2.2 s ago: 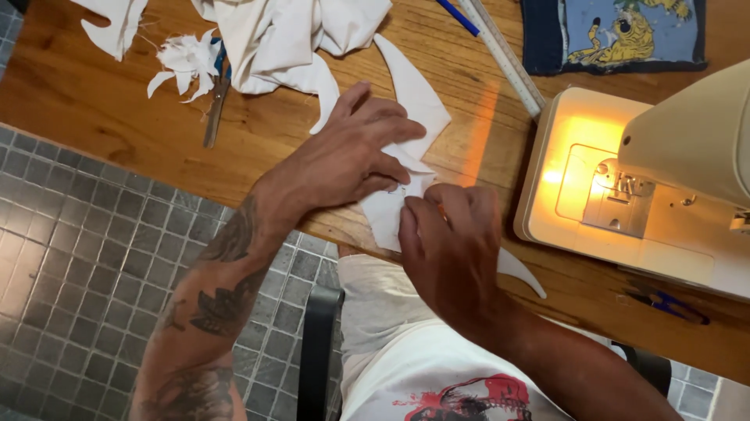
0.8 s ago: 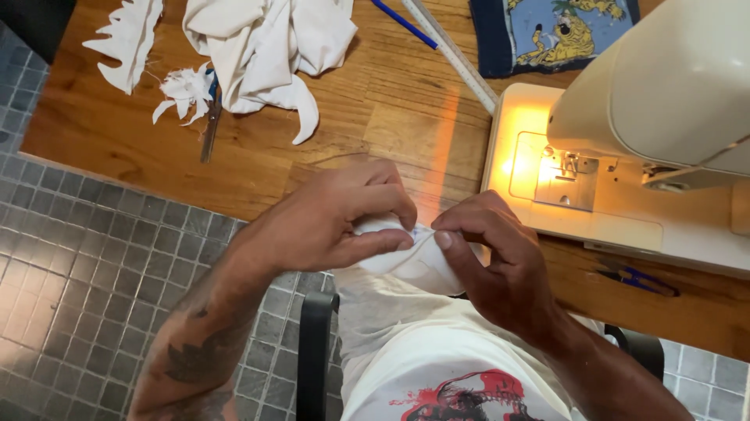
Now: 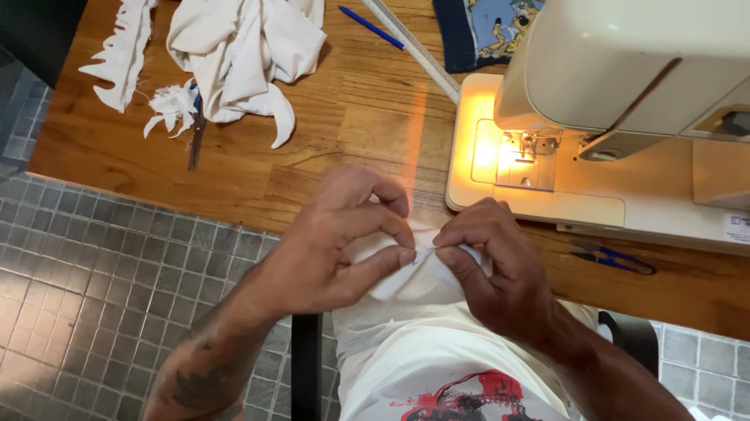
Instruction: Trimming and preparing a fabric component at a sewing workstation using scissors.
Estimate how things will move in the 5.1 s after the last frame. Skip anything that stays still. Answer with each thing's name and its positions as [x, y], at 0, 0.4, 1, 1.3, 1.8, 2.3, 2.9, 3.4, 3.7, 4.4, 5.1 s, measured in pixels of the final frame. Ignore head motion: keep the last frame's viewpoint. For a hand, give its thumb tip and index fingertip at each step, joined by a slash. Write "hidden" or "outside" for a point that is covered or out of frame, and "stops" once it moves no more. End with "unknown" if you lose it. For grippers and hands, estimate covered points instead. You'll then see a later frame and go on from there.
white fabric cutout with pointed ends: [416, 267] [434, 280] [450, 287] [454, 282] [456, 268] [443, 241] [442, 256] [450, 255] [431, 260] [437, 270] [435, 277]
left hand: [413, 252]/[411, 250] [418, 254]/[413, 248] [446, 262]/[443, 263] [448, 253]/[447, 262] [462, 274]/[454, 255] [442, 253]/[445, 249] [443, 260]/[443, 267] [448, 259]/[440, 265] [432, 257]/[415, 257] [441, 256]/[431, 253] [450, 261]/[441, 259]
right hand: [446, 248]/[443, 245] [467, 257]/[462, 258] [471, 272]/[468, 258] [473, 261]/[472, 264] [485, 266]/[473, 257] [469, 263]/[471, 238] [474, 260]/[477, 259] [454, 271]/[463, 252] [479, 255]/[476, 261] [462, 261]/[470, 260] [455, 266]/[463, 253]

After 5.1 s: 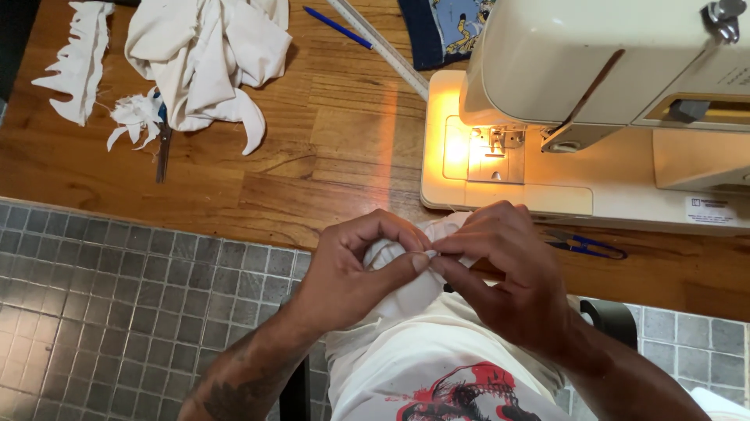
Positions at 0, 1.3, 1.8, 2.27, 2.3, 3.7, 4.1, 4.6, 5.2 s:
white fabric cutout with pointed ends: [412, 276] [418, 282] [424, 279] [440, 274] [440, 274] [442, 280] [447, 278] [440, 280] [442, 273]
left hand: [426, 259]/[417, 257] [419, 280]/[409, 251] [410, 309]/[408, 251] [423, 264]/[410, 248] [423, 265]/[410, 252] [430, 259]/[432, 255] [437, 264]/[435, 259] [434, 253]/[427, 255] [441, 250]/[431, 248]
right hand: [431, 263]/[438, 249] [438, 259]/[441, 259] [447, 257]/[446, 256] [455, 250]/[454, 250] [456, 251]/[454, 250] [462, 261]/[455, 257] [462, 261]/[455, 260] [456, 255]/[457, 258] [458, 266]/[459, 265]

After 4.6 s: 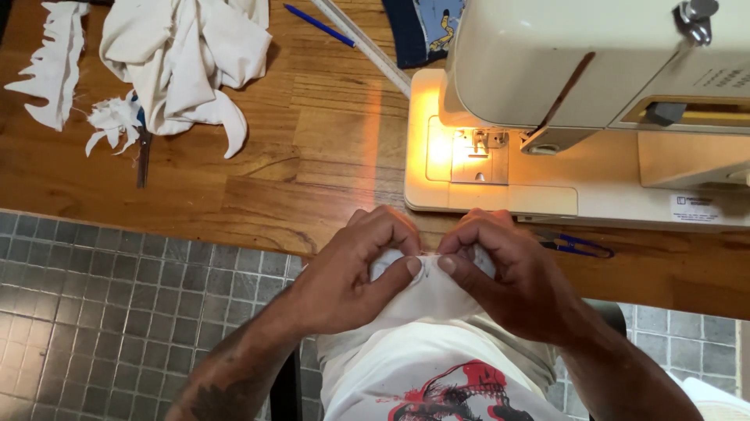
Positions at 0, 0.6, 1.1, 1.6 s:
white fabric cutout with pointed ends: [427, 287] [430, 279] [436, 279] [428, 248]
left hand: [419, 260]/[413, 262] [426, 257]/[416, 254] [429, 248]/[424, 254] [436, 207]/[426, 211]
right hand: [443, 261]/[445, 263] [447, 270]/[447, 268] [455, 262]/[457, 266] [462, 231]/[459, 241]

